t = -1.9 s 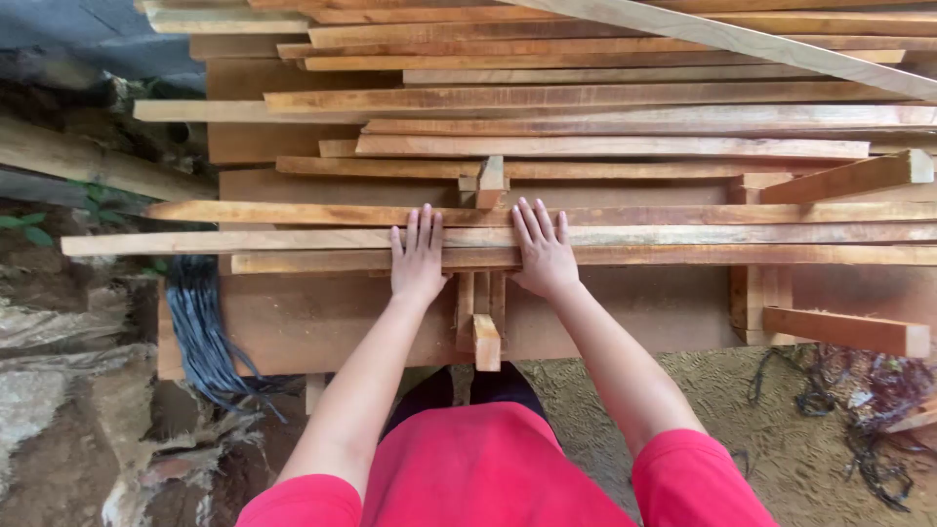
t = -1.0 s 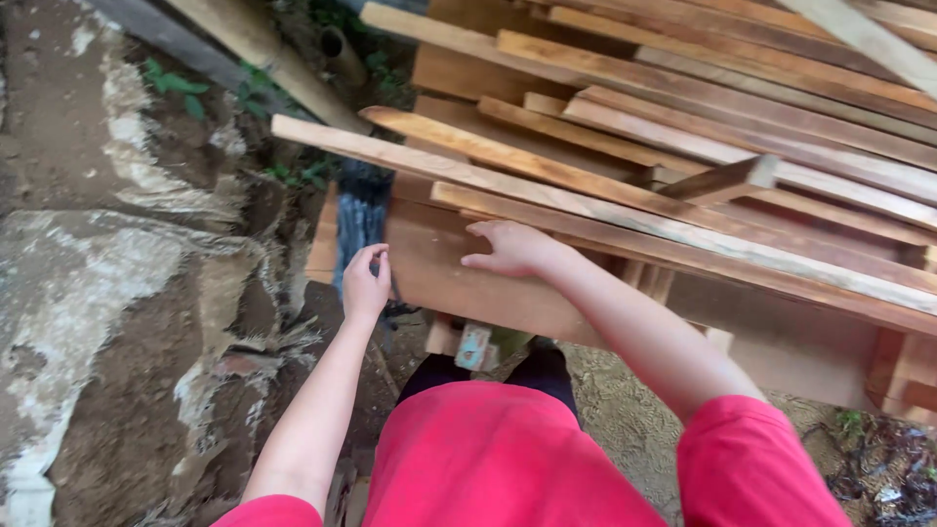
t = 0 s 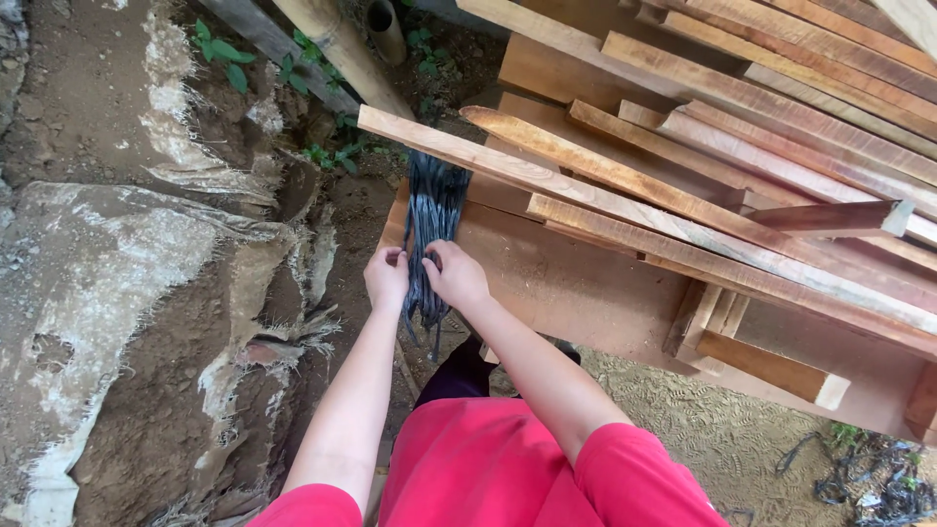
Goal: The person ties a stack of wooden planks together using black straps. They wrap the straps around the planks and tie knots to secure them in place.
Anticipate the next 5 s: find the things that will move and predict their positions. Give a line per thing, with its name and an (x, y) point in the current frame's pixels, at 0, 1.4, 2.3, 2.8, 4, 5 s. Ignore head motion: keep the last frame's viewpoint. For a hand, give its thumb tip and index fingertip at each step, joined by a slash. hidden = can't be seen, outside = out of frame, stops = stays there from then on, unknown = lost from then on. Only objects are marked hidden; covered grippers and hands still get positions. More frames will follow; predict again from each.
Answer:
black plastic strap: (416, 263) (639, 287) (748, 287) (768, 270) (694, 278) (681, 263)
left hand: (407, 255)/(401, 254) (534, 256)/(535, 256) (708, 287)/(692, 232) (650, 277)/(626, 272) (620, 293)/(627, 280) (679, 293)/(676, 291)
right hand: (423, 263)/(425, 253) (625, 220)/(614, 221) (733, 236)/(720, 225) (748, 218)/(748, 204) (702, 206)/(691, 214) (702, 241)/(693, 225)

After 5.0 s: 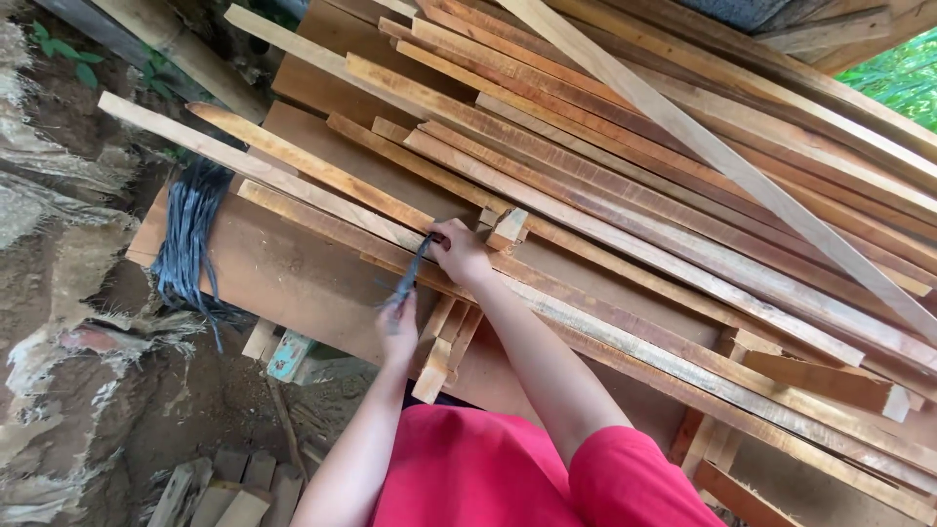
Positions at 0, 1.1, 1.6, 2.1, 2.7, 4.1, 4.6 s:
black plastic strap: (414, 266) (441, 242) (428, 229) (426, 246) (419, 245) stops
left hand: (413, 296)/(415, 294) (430, 280)/(436, 287) (437, 227)/(431, 230) (396, 224)/(371, 199) (429, 235)/(427, 237) stops
right hand: (432, 247)/(426, 231) (435, 218)/(432, 226) (431, 236)/(433, 243) (427, 235)/(436, 250) (430, 221)/(434, 238) (424, 251)/(431, 241) (431, 242)/(433, 233)

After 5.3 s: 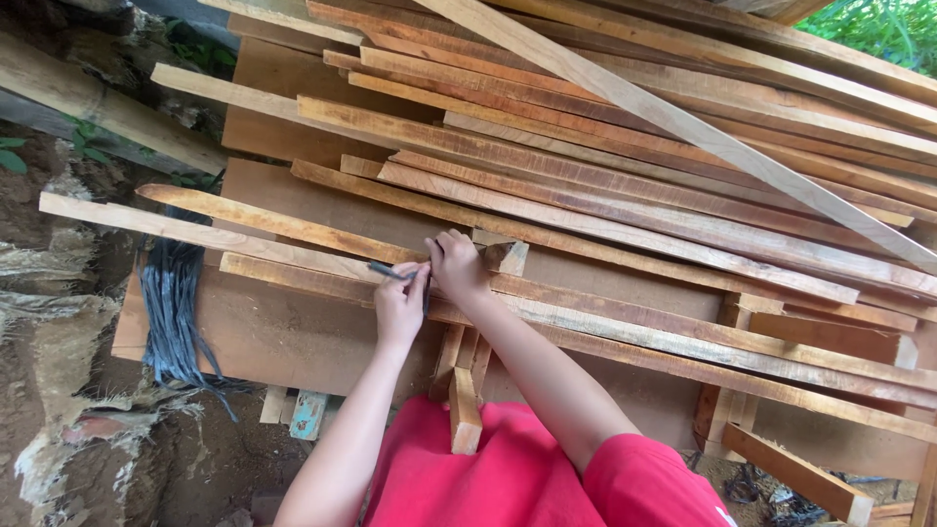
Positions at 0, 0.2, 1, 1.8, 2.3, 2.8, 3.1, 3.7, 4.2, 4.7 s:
left hand: (428, 267)/(431, 266) (426, 282)/(427, 278) (429, 269)/(428, 264) (433, 287)/(432, 282) (432, 262)/(432, 268) (432, 228)/(433, 257) (439, 278)/(438, 292) (445, 293)/(441, 292) (445, 292)/(437, 257) (433, 270)/(418, 288)
right hand: (425, 240)/(435, 252) (417, 240)/(429, 250) (429, 231)/(437, 250) (427, 253)/(440, 258) (434, 246)/(439, 258) (442, 254)/(433, 260) (437, 244)/(436, 243) (434, 258)/(438, 254) (440, 254)/(441, 260) (439, 240)/(443, 248)

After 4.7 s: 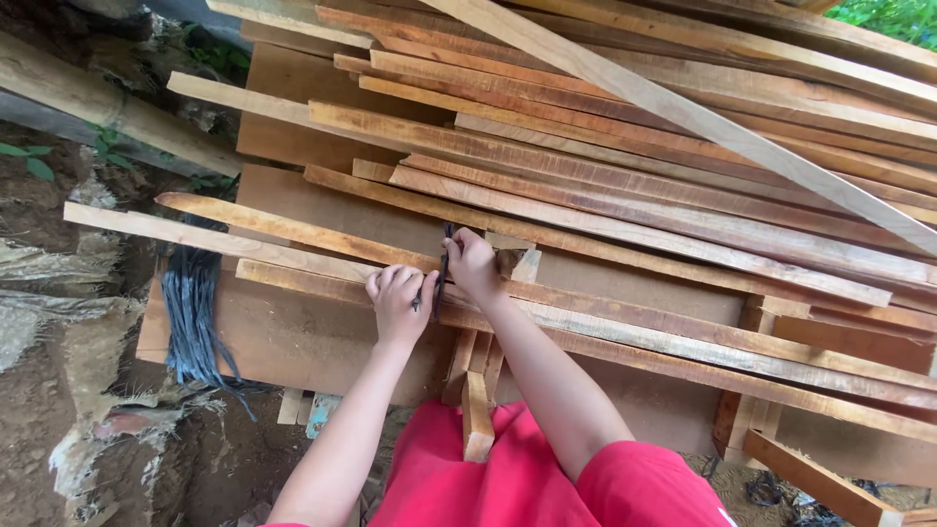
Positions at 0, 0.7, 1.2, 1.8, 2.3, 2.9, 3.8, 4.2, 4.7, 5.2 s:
left hand: (441, 273)/(425, 292) (453, 244)/(434, 236) (444, 242)/(432, 259) (455, 280)/(457, 274) (442, 267)/(446, 266) (455, 287)/(454, 285) (437, 251)/(427, 269) (451, 224)/(436, 252) (431, 260)/(431, 257) (444, 258)/(441, 259)

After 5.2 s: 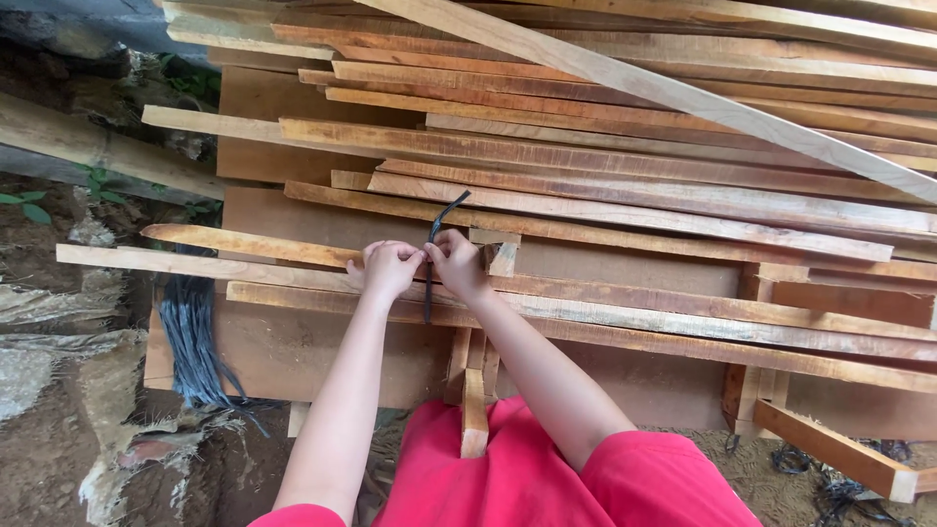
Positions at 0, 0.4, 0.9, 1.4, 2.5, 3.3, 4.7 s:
black plastic strap: (429, 272) (427, 277) (428, 273) (423, 273) (428, 268) (427, 267) (414, 260)
left hand: (424, 258)/(422, 259) (422, 259)/(418, 259) (425, 256)/(421, 256) (426, 239)/(414, 247) (432, 230)/(424, 241) (431, 222)/(421, 227) (462, 329)/(457, 267)
right hand: (430, 246)/(433, 247) (429, 255)/(424, 250) (427, 271)/(436, 264) (437, 260)/(438, 260) (425, 262)/(444, 270) (428, 269)/(445, 275) (535, 342)/(558, 277)

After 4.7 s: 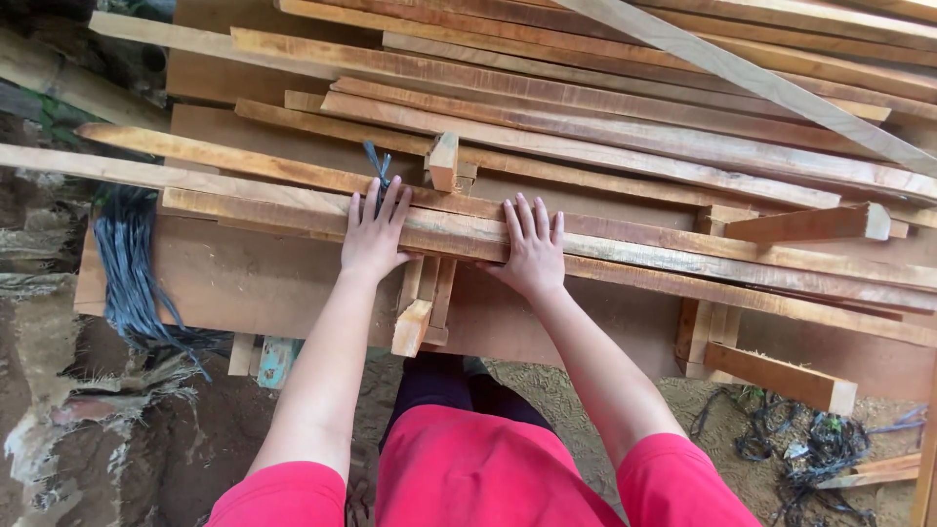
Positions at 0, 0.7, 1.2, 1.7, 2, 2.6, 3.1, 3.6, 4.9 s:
black plastic strap: hidden hidden hidden hidden (136, 280) (141, 283) (247, 265) (441, 266) (642, 272)
left hand: (413, 260)/(407, 192) (408, 260)/(398, 189) (208, 285)/(211, 278) (108, 282)/(95, 272) (133, 282)/(123, 276) (148, 286)/(141, 283) (132, 232)/(133, 230) (362, 220)/(363, 213) (569, 298)/(589, 229)
right hand: (485, 272)/(508, 203) (478, 276)/(496, 199) (257, 245)/(288, 219) (139, 277)/(144, 267) (128, 269)/(147, 265) (123, 279)/(130, 279) (209, 219)/(218, 227) (435, 240)/(424, 244) (616, 304)/(644, 262)

